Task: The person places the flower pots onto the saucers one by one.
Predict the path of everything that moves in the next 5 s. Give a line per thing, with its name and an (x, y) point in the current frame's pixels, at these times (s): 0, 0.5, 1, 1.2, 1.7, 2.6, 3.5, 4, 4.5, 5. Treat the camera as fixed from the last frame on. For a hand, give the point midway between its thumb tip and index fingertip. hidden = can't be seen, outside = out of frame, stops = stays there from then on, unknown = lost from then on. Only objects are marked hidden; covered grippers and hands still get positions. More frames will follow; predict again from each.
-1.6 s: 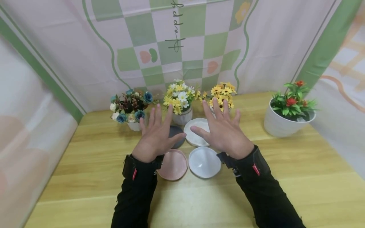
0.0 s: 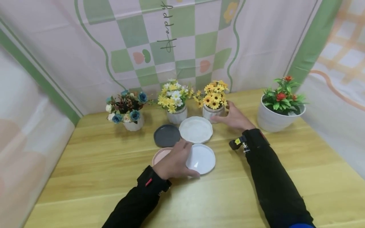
small white pot of orange-yellow daisies: (214, 103) (214, 102) (215, 103) (216, 104) (220, 109) (227, 119) (230, 128) (231, 134) (232, 141) (229, 141)
right hand: (224, 107) (219, 105) (221, 105) (223, 107) (226, 110) (232, 123) (235, 133) (236, 138) (236, 144) (234, 144)

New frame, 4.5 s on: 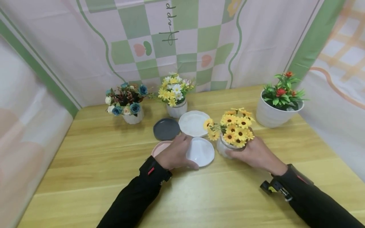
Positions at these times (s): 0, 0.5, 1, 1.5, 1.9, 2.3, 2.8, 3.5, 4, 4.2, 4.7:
small white pot of orange-yellow daisies: (234, 134) (232, 134) (217, 133) (204, 136) (201, 138) (199, 141) (201, 140) (209, 139) (219, 138) (224, 137) (234, 133)
small glossy white saucer: (200, 152) (200, 152) (199, 153) (199, 159) (198, 160) (198, 162) (200, 162) (207, 162) (217, 161) (222, 160) (231, 155)
left hand: (204, 152) (204, 151) (204, 150) (203, 158) (198, 162) (204, 153) (208, 155) (211, 161) (221, 159) (222, 158) (231, 153)
right hand: (236, 139) (234, 138) (219, 138) (207, 140) (205, 140) (204, 143) (204, 153) (211, 161) (221, 161) (224, 160) (235, 152)

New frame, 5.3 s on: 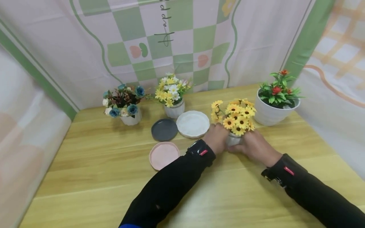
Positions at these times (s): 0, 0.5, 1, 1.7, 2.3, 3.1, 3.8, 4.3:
small white pot of orange-yellow daisies: (237, 123) (235, 112) (230, 103) (225, 95) stops
small glossy white saucer: (233, 145) (232, 132) (228, 121) (224, 112) (223, 112) stops
large white scalloped saucer: (193, 124) (193, 124) (193, 124) (193, 124) (193, 124) (193, 124) (199, 125) (200, 127)
left hand: (233, 141) (233, 131) (231, 120) (228, 111) (227, 107) (210, 121) (201, 124) (201, 126)
right hand: (236, 143) (235, 131) (233, 120) (229, 110) (230, 107) (238, 110) (285, 114) (277, 111)

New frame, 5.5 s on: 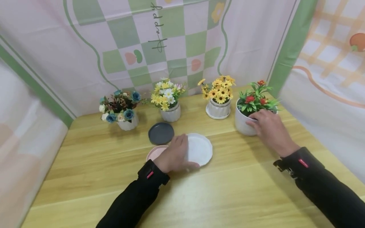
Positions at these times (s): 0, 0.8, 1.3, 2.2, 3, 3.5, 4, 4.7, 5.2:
large white scalloped saucer: (197, 149) (189, 157) (187, 157) (186, 158) (185, 165) stops
large white pot with red flowers: (255, 110) (243, 119) (235, 123) (225, 126) (196, 140) (196, 143) (196, 143) stops
left hand: (201, 150) (197, 158) (193, 158) (193, 157) (191, 159) (191, 158) stops
right hand: (256, 121) (245, 132) (238, 138) (230, 140) (205, 155) (206, 161) (225, 146) (209, 157) (205, 157)

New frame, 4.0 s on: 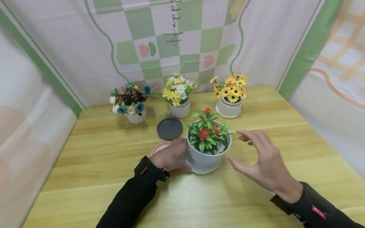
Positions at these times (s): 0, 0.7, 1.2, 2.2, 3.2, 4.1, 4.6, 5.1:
large white scalloped saucer: (202, 163) (202, 163) (203, 163) (203, 163) (213, 152) (218, 142) (221, 138) (222, 135)
large white pot with red flowers: (208, 141) (208, 141) (205, 140) (205, 139) (214, 129) (220, 118) (223, 115) (224, 112)
left hand: (200, 155) (202, 156) (201, 154) (204, 153) (210, 146) (215, 136) (217, 132) (219, 129)
right hand: (238, 146) (219, 156) (215, 156) (214, 155) (224, 142) (229, 132) (231, 128) (233, 126)

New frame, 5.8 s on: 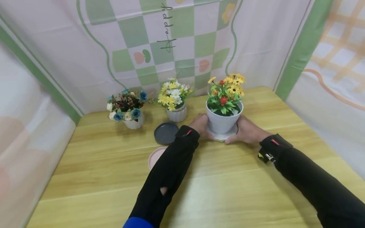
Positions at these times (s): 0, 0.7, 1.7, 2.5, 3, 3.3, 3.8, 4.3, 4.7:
large white scalloped saucer: (222, 132) (225, 129) (228, 125) stops
large white pot with red flowers: (224, 110) (227, 106) (229, 102) stops
left hand: (219, 128) (223, 124) (225, 121) (212, 128) (181, 148) (172, 160) stops
right hand: (232, 125) (235, 120) (239, 119) (244, 127) (223, 128) (209, 123) (190, 110) (181, 106) (184, 106)

